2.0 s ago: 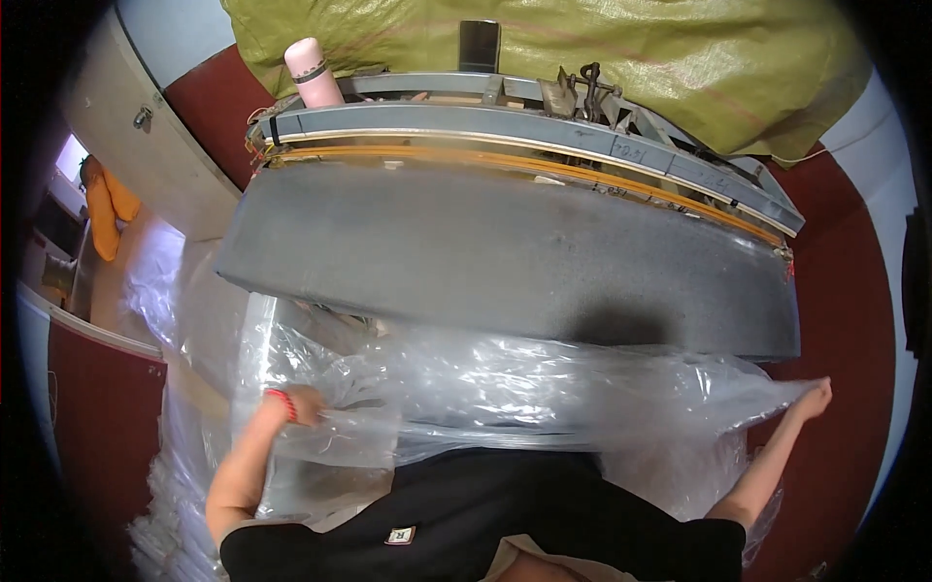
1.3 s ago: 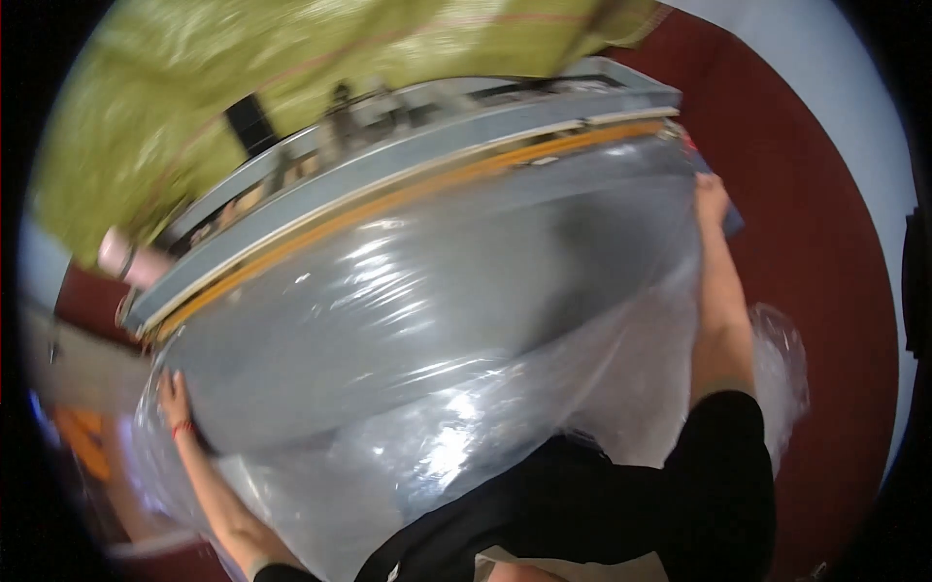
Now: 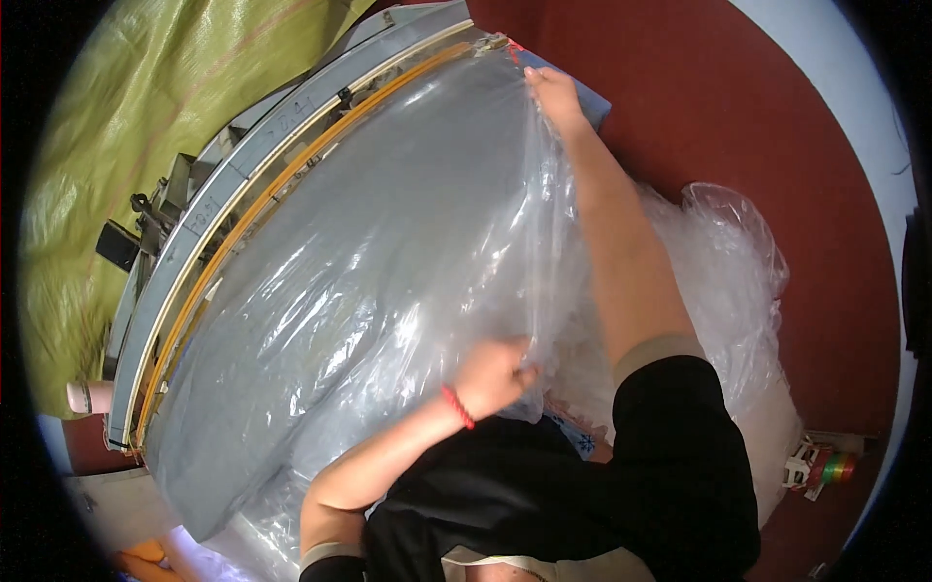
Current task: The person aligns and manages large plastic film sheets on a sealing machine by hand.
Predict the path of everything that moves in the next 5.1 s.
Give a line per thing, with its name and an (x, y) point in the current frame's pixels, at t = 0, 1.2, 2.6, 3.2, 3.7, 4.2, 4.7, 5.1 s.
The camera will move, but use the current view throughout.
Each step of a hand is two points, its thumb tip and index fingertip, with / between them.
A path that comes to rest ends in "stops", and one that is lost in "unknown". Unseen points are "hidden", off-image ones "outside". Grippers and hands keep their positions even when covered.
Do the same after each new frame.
clear plastic film sheet: (393, 291) (389, 358) (325, 379) (314, 333) (299, 341) (280, 381) (266, 475) (341, 420)
left hand: (534, 370)/(529, 353) (211, 465)/(185, 437) (189, 372)/(181, 373) (144, 409)/(156, 411) (146, 425)/(153, 419) (153, 442)/(152, 440) (174, 514)/(170, 509) (334, 509)/(334, 502)
right hand: (529, 71)/(528, 85) (561, 66)/(565, 70) (616, 89)/(612, 99) (442, 60)/(444, 68) (462, 51)/(462, 58) (486, 47)/(486, 46) (174, 428)/(158, 412) (423, 131)/(427, 129)

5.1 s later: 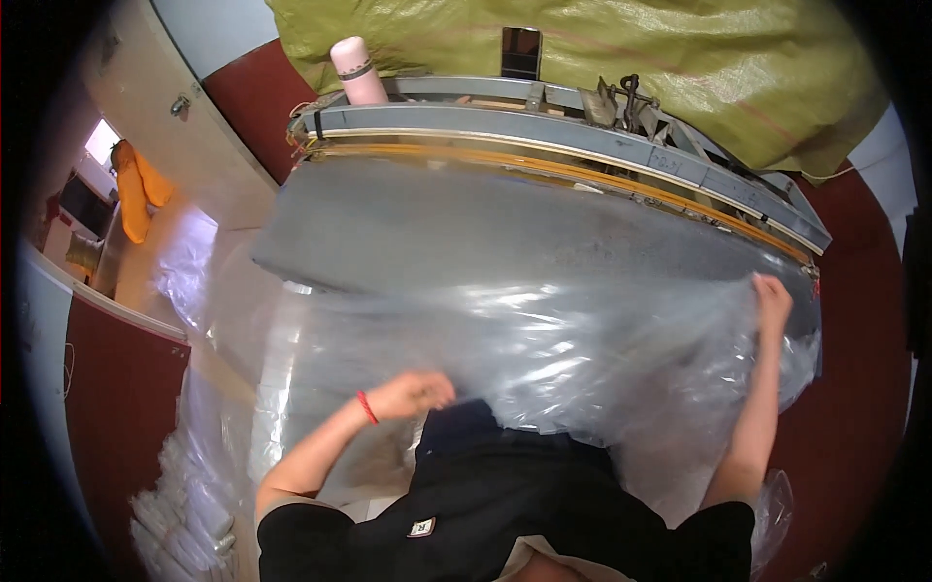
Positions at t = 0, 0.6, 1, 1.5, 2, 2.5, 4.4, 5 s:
clear plastic film sheet: (546, 361) (546, 388) (538, 380) (601, 322) (668, 337) (670, 341) (542, 335) (519, 315)
left hand: (447, 401)/(452, 396) (453, 403)/(448, 402) (329, 379)/(330, 374) (313, 190)/(299, 178) (496, 216)/(497, 213) (681, 462)/(684, 461) (260, 329)/(271, 322) (315, 220)/(319, 204)
right hand: (759, 281)/(759, 281) (834, 361)/(829, 365) (836, 354)/(832, 356) (817, 337)/(817, 342) stops

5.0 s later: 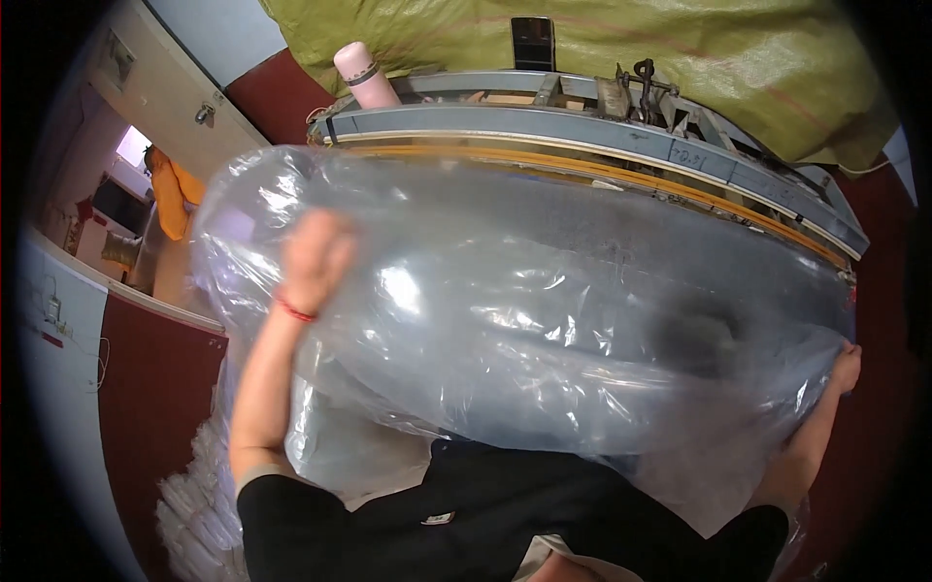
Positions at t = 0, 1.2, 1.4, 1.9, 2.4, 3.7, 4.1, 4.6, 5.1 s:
clear plastic film sheet: (532, 320) (535, 346) (561, 330) (623, 296) (608, 291) (490, 359) (547, 379) (590, 338) (670, 337)
left hand: (325, 228)/(327, 212) (370, 215)/(364, 211) (360, 209)/(359, 212) (331, 162)/(332, 167) (327, 161)/(331, 164) (335, 329)/(340, 322) (434, 410)/(439, 409) (252, 225)/(253, 220) (326, 175)/(308, 165)
right hand: (851, 343)/(853, 349) (879, 395)/(878, 390) (877, 366)/(873, 365) (841, 266)/(839, 272) (850, 272)/(846, 272) (484, 234)/(490, 233) (848, 332)/(847, 332) (852, 345)/(852, 349) (851, 361)/(852, 367)

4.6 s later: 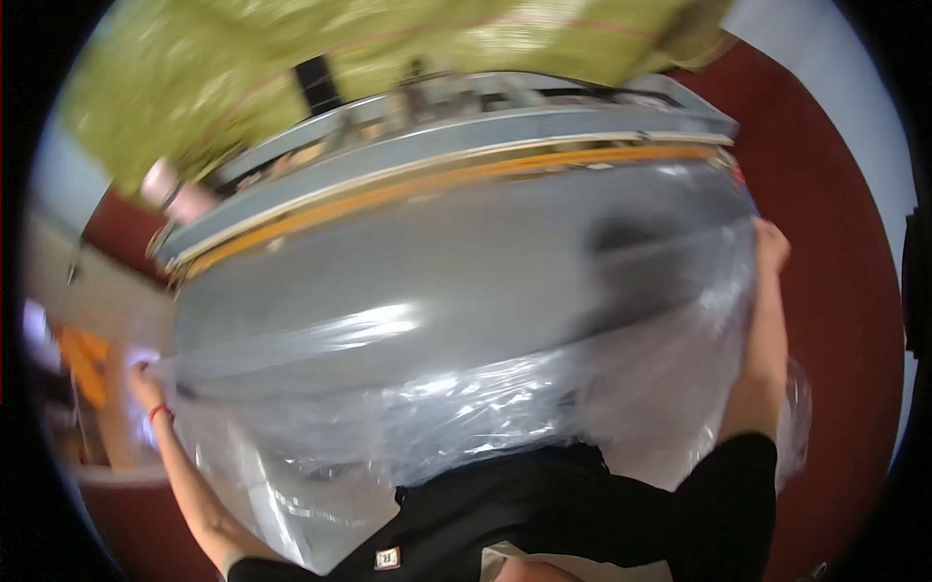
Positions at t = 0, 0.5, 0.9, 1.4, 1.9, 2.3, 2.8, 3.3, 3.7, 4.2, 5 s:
clear plastic film sheet: (466, 356) (552, 313) (522, 330) (526, 355) (473, 356) (470, 343) (480, 350) (474, 353) (495, 304) (489, 294) (467, 352)
left hand: (148, 370)/(148, 364) (187, 295)/(168, 292) (587, 435)/(600, 382) (254, 377)/(263, 322) (309, 389)/(314, 393) (317, 394)/(308, 387) (358, 353)/(337, 324) (306, 300)/(297, 299) (222, 262)/(228, 269) (214, 256)/(218, 262) (304, 283)/(308, 287)
right hand: (760, 221)/(761, 224) (765, 235)/(769, 239) (765, 234)/(767, 235) (765, 229)/(770, 234) (765, 227)/(770, 230) (764, 227)/(769, 232) (766, 228)/(769, 233) (802, 236)/(798, 236) (715, 165)/(715, 168) (702, 154)/(705, 158) (786, 209)/(795, 209)

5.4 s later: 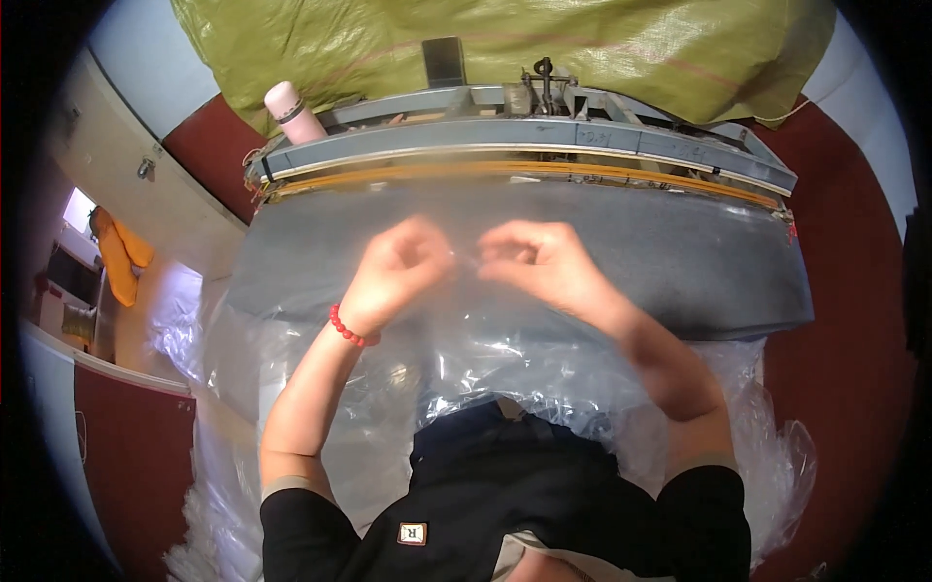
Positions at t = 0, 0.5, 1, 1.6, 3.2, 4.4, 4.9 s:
clear plastic film sheet: (488, 335) (464, 341) (477, 326) (471, 325) (492, 342) (511, 332) (557, 304)
left hand: (452, 257)/(441, 254) (453, 261)/(450, 242) (322, 269)/(312, 263) (296, 279)/(284, 259) (138, 259)/(145, 248) (367, 228)/(360, 220) (311, 196)/(314, 201)
right hand: (500, 273)/(490, 248) (470, 254)/(459, 255) (773, 240)/(772, 240) (799, 269)/(803, 278) (796, 265)/(798, 273) (851, 303)/(846, 297) (780, 218)/(781, 222)

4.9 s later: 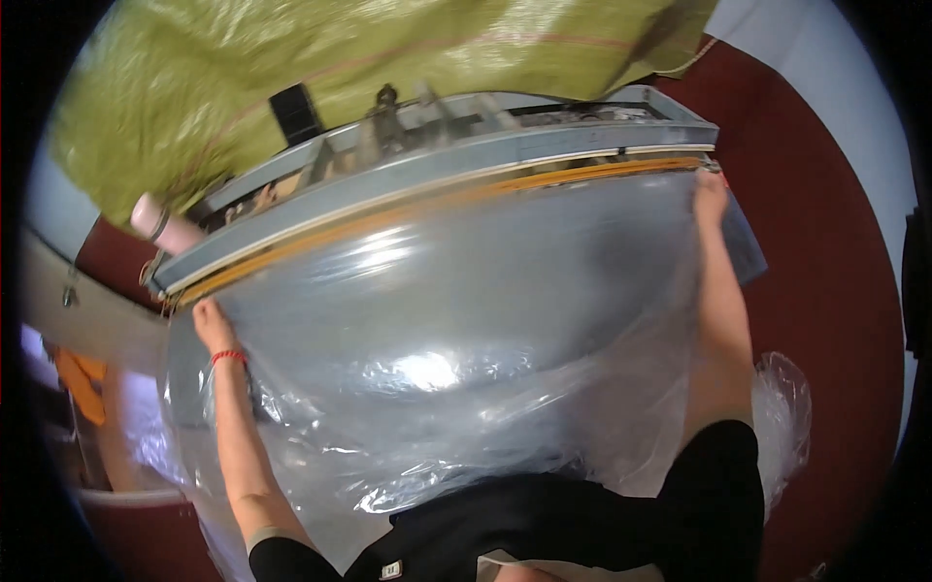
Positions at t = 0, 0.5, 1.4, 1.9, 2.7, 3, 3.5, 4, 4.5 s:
clear plastic film sheet: (473, 349) (467, 327) (388, 391) (441, 407) (444, 364) (445, 370) (427, 376) (432, 371) (444, 345)
left hand: (209, 298)/(214, 301) (205, 284)/(207, 295) (190, 380)/(186, 373) (293, 463)/(304, 460) (237, 380)/(217, 344) (277, 397)/(265, 368) (270, 307)/(271, 311) (264, 289)/(261, 287) (220, 277)/(225, 279)
right hand: (705, 173)/(706, 175) (689, 163)/(692, 167) (460, 248)/(468, 250) (689, 229)/(694, 237) (693, 235)/(698, 244) (698, 239)/(704, 246) (698, 239)/(704, 247) (702, 236)/(705, 246) (639, 163)/(638, 168)

